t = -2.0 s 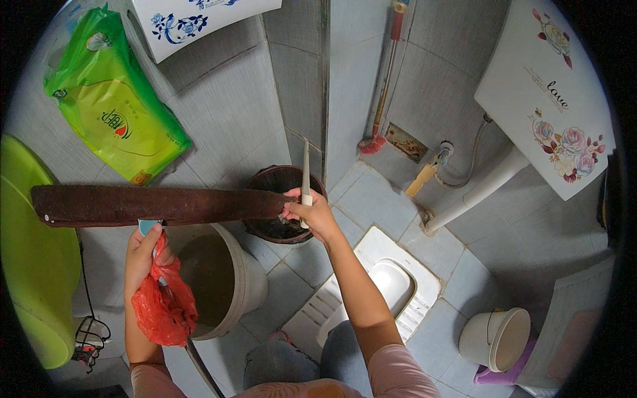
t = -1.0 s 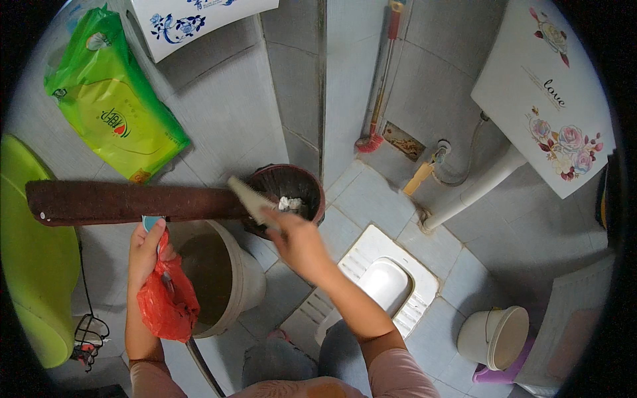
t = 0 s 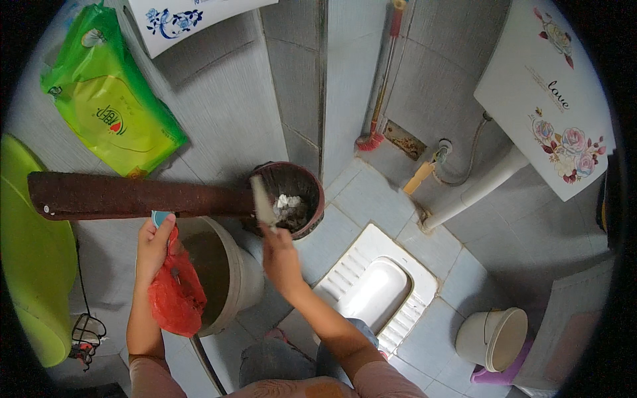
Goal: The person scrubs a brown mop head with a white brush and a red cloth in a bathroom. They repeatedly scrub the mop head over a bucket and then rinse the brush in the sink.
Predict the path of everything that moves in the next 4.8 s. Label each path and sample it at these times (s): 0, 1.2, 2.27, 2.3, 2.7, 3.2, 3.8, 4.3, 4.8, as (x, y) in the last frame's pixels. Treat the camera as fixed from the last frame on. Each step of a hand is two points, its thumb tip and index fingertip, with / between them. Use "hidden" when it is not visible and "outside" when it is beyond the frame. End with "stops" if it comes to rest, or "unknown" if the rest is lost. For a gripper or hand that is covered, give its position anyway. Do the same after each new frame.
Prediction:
brown flat mop with red plastic on its handle: (159, 198) (161, 194) (161, 194) (159, 196) (160, 202) (158, 208) (155, 187) (123, 212) hidden
white brush: (264, 206) (306, 205) (361, 239) (361, 237) (356, 228) (361, 209) (306, 223) (351, 230) hidden
left hand: (170, 213)/(167, 229) (166, 212)/(167, 221) (163, 213)/(162, 224) (163, 213)/(162, 223) (157, 221)/(158, 229) (157, 229)/(158, 235) (175, 213)/(174, 230) (171, 233)/(175, 241) unknown
right hand: (266, 243)/(262, 224) (304, 231)/(304, 218) (353, 249)/(359, 247) (353, 246)/(358, 245) (351, 234)/(356, 236) (347, 219)/(347, 222) (325, 231)/(314, 223) (357, 255)/(340, 248) unknown

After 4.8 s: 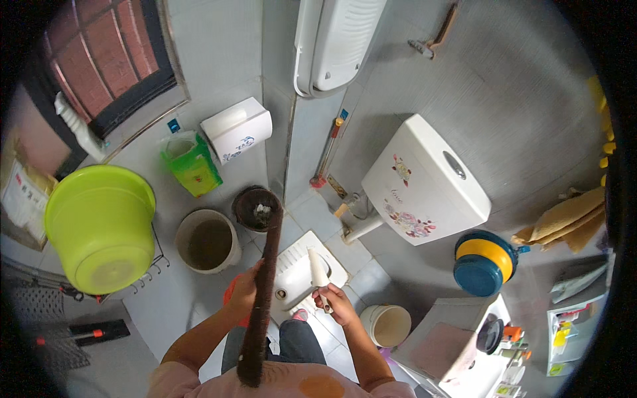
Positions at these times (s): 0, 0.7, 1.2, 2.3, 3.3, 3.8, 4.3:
brown flat mop with red plastic on its handle: (266, 279) (313, 350) (365, 391) outside outside outside outside
white brush: (320, 276) (372, 302) (399, 347) (413, 354) (414, 381) (409, 391) outside
left hand: (260, 265)/(269, 267) (294, 348)/(308, 330) (339, 381)/(362, 372) outside/(391, 391) outside/(373, 392) outside/(368, 388) (356, 395)/(368, 382)
right hand: (321, 290)/(316, 293) (373, 323)/(385, 307) (416, 354)/(413, 342) (432, 358)/(428, 349) (435, 386)/(431, 377) (432, 392)/(427, 384) outside

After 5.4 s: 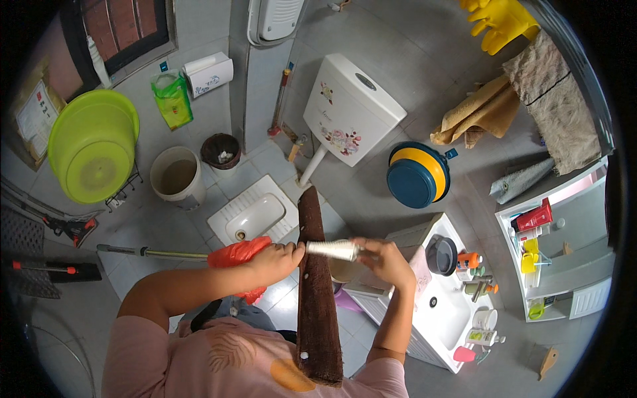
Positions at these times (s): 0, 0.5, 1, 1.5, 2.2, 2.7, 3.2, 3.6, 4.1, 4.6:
brown flat mop with red plastic on its handle: (317, 269) (321, 272) (319, 275) (318, 274) (323, 273) (331, 280) (334, 285) (335, 284) stops
white brush: (337, 250) (340, 231) (341, 226) (332, 233) (337, 228) (340, 219) (344, 214) (351, 208) (358, 202) (360, 190)
left hand: (288, 259)/(298, 242) (295, 263)/(306, 248) (293, 266)/(304, 250) (291, 264)/(303, 248) (295, 263)/(306, 247) (304, 266)/(317, 253) (306, 271)/(319, 258) (308, 270)/(322, 257) (309, 273)/(324, 259) (311, 276)/(325, 262)
right hand: (361, 259)/(355, 242) (364, 241)/(356, 225) (361, 236)/(355, 222) (355, 240)/(347, 226) (359, 234)/(352, 219) (359, 224)/(352, 215) (363, 224)/(358, 209) (370, 221)/(366, 207) (357, 218)/(365, 207) (351, 206)/(354, 212)

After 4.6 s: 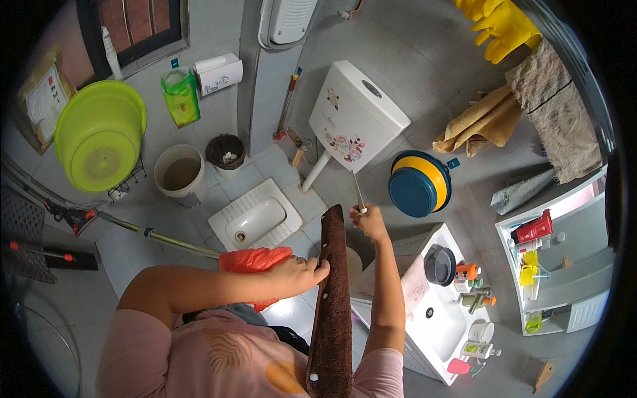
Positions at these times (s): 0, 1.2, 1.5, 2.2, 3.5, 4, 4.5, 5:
brown flat mop with red plastic on its handle: (334, 289) (337, 282) (334, 280) (299, 259) (161, 205) (170, 188) (165, 183) (163, 163)
white brush: (359, 194) (342, 194) (357, 184) (362, 186) (289, 156) (236, 147) (231, 139) (207, 133)
left hand: (307, 276)/(321, 262) (309, 270)/(325, 256) (306, 269)/(322, 254) (283, 249)/(292, 231) (181, 191)/(178, 184) (174, 184)/(175, 184) (172, 175)/(170, 175) (174, 155)/(174, 157)
right hand: (350, 210)/(353, 215) (343, 213)/(346, 214) (349, 205)/(350, 209) (345, 199)/(342, 199) (272, 168)/(268, 169) (227, 162)/(228, 163) (226, 146)/(236, 142) (210, 140)/(212, 138)

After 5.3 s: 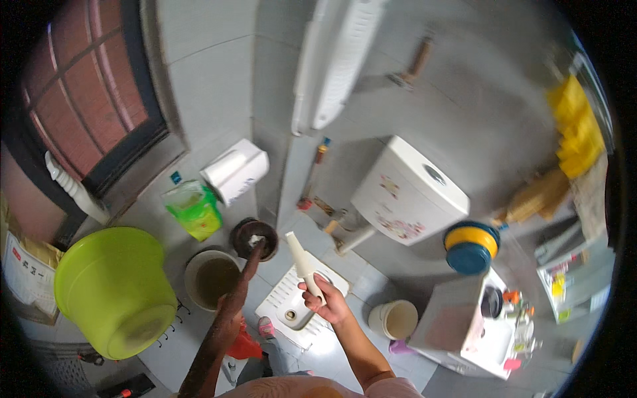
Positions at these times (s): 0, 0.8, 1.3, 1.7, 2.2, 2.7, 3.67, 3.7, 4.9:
brown flat mop with red plastic on its handle: (227, 320) (396, 373) (466, 349) (484, 343) (481, 361) (470, 359) (480, 354) stops
white brush: (305, 267) outside (484, 391) (499, 351) (486, 306) (491, 304) (496, 305) (496, 306) (496, 320)
left hand: (245, 300)/(243, 298) (403, 383)/(390, 383) (472, 358)/(462, 358) (486, 348)/(486, 339) (486, 363)/(478, 362) (476, 359)/(468, 363) (489, 351)/(480, 347) stops
right hand: (318, 277)/(307, 275) outside (477, 397)/(477, 393) (493, 363)/(492, 359) (485, 311)/(488, 307) (494, 307)/(495, 303) (499, 312)/(498, 305) (498, 312)/(498, 306) (497, 329)/(498, 321)

